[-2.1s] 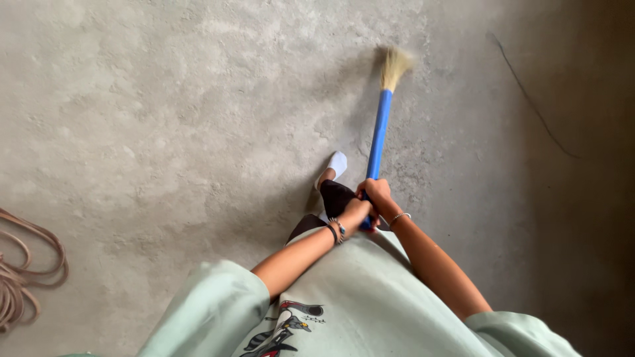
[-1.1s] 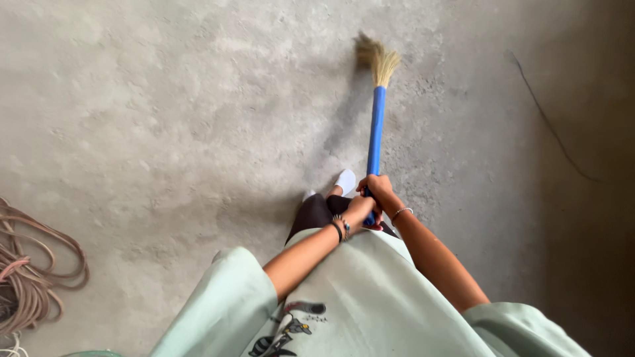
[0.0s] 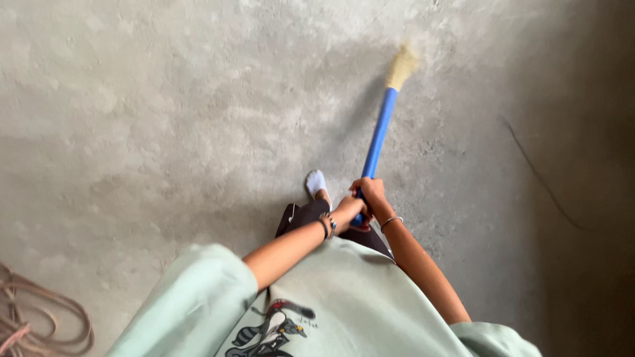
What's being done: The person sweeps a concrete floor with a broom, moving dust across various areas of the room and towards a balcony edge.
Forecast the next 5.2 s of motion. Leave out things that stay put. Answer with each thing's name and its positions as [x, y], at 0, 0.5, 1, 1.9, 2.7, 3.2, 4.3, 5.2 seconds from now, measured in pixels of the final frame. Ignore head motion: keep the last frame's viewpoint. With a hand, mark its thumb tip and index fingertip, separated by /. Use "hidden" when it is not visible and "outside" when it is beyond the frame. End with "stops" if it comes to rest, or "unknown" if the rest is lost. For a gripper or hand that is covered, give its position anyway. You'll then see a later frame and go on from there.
straw broom with blue handle: [380, 134] [272, 163] [354, 80] [324, 23] [251, 4] outside outside outside
left hand: [367, 214]/[368, 214] [338, 179]/[346, 187] [356, 162]/[358, 164] [371, 76]/[374, 79] [303, 36]/[313, 41] outside outside outside
right hand: [356, 184]/[356, 188] [315, 202]/[319, 201] [337, 144]/[339, 147] [344, 84]/[346, 88] [287, 53]/[290, 57] outside outside outside

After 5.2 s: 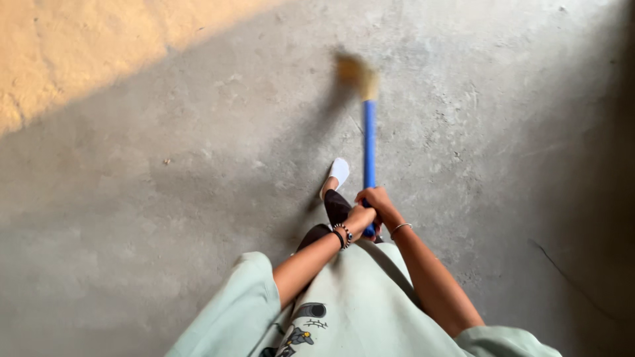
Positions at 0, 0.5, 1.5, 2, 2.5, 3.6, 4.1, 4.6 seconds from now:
straw broom with blue handle: [369, 139] [224, 171] [181, 105] [263, 47] [146, 27] outside outside outside
left hand: [374, 219]/[377, 220] [304, 191]/[308, 195] [255, 151]/[256, 153] [263, 116]/[266, 121] [213, 78]/[216, 83] [195, 4]/[198, 16] outside outside
right hand: [359, 197]/[362, 199] [278, 209]/[284, 209] [229, 159]/[234, 160] [250, 106]/[251, 110] [187, 93]/[193, 95] outside outside outside

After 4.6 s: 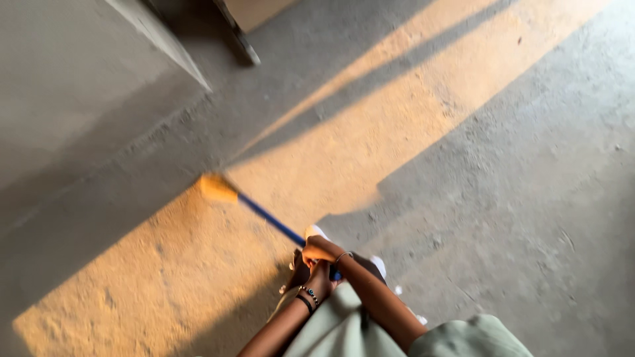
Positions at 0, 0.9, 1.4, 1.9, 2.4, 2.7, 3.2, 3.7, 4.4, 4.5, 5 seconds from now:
straw broom with blue handle: [268, 218] [286, 136] [405, 91] [460, 163] [424, 91] [459, 81] [417, 169] [509, 132] [443, 211] [464, 193] [494, 226]
left hand: [329, 250]/[333, 253] [343, 179]/[352, 183] [399, 156]/[403, 152] [378, 160]/[381, 156] [383, 81]/[385, 78] [406, 88]/[411, 83] [389, 129]/[394, 122] [436, 137]/[430, 137] [429, 169]/[439, 162] [437, 159]/[441, 156] [418, 184]/[422, 180]
right hand: [308, 265]/[312, 261] [318, 187]/[322, 188] [384, 138]/[384, 144] [400, 143]/[398, 147] [387, 80]/[385, 82] [409, 83]/[410, 85] [408, 132]/[402, 134] [452, 118]/[448, 123] [432, 171]/[429, 172] [447, 158]/[445, 158] [443, 182]/[439, 184]

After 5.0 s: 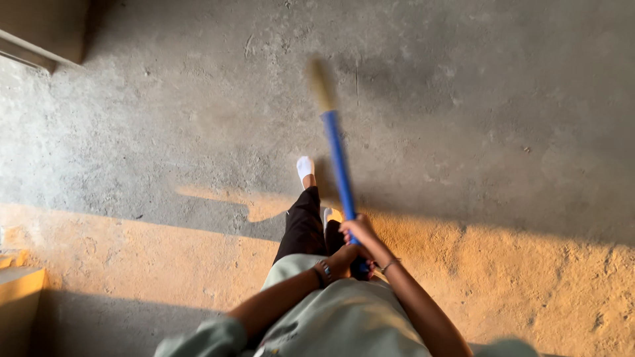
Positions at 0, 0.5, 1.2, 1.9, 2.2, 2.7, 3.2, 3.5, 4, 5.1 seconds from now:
straw broom with blue handle: [340, 164] [325, 132] [400, 110] [314, 56] [414, 39] [349, 22] outside outside outside outside
left hand: [371, 256]/[368, 259] [328, 190]/[322, 191] [363, 158]/[363, 166] [354, 125]/[353, 124] [403, 121]/[404, 123] [366, 84]/[363, 85] [408, 30]/[405, 30] outside/[423, 1] outside outside
right hand: [342, 226]/[346, 228] [308, 170]/[309, 174] [360, 135]/[361, 137] [325, 103]/[328, 106] [385, 94]/[390, 94] [342, 71]/[344, 72] [385, 3]/[388, 4] outside outside outside

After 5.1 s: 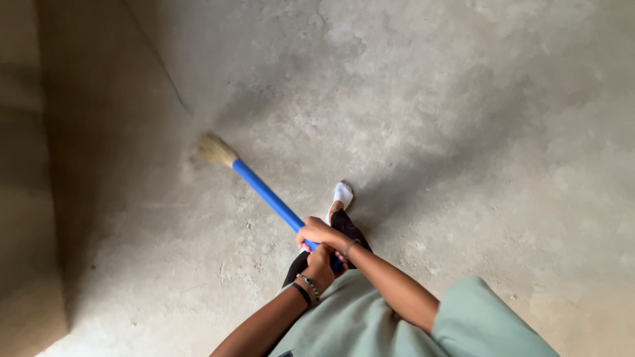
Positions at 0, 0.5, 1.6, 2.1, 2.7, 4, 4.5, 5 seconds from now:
straw broom with blue handle: [268, 196] [394, 134] [406, 66] [294, 62] outside outside outside outside
left hand: [334, 249]/[332, 250] [394, 199]/[394, 199] [400, 123]/[402, 121] [366, 104]/[370, 107] [476, 39]/[478, 41] outside outside outside
right hand: [302, 243]/[305, 244] [375, 176]/[377, 180] [385, 101]/[386, 105] [336, 98]/[338, 97] [464, 23]/[465, 27] outside outside outside

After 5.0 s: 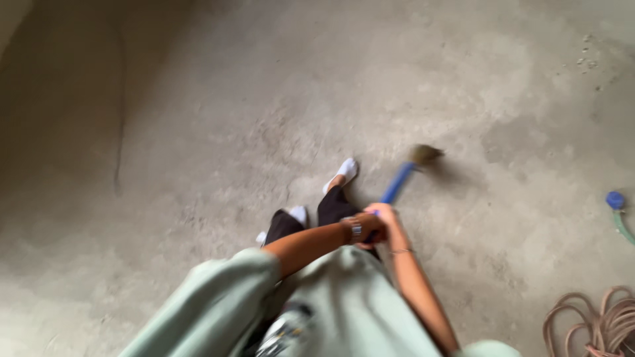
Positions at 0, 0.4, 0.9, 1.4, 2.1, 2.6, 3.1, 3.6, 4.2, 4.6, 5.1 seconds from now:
straw broom with blue handle: [396, 187] [285, 146] [438, 123] [325, 95] [450, 48] [325, 6] outside outside outside outside outside
left hand: [379, 230]/[379, 232] [326, 207]/[325, 208] [412, 172]/[417, 176] [370, 154]/[368, 153] [431, 97]/[432, 95] [372, 70]/[372, 69] [438, 41]/[433, 40] [399, 32]/[399, 32] [486, 1]/[487, 0] outside outside
right hand: [365, 202]/[366, 207] [301, 192]/[304, 191] [404, 152]/[404, 157] [342, 144]/[345, 143] [418, 71]/[420, 74] [343, 55]/[345, 56] [422, 4]/[420, 8] [375, 22]/[375, 30] outside outside outside

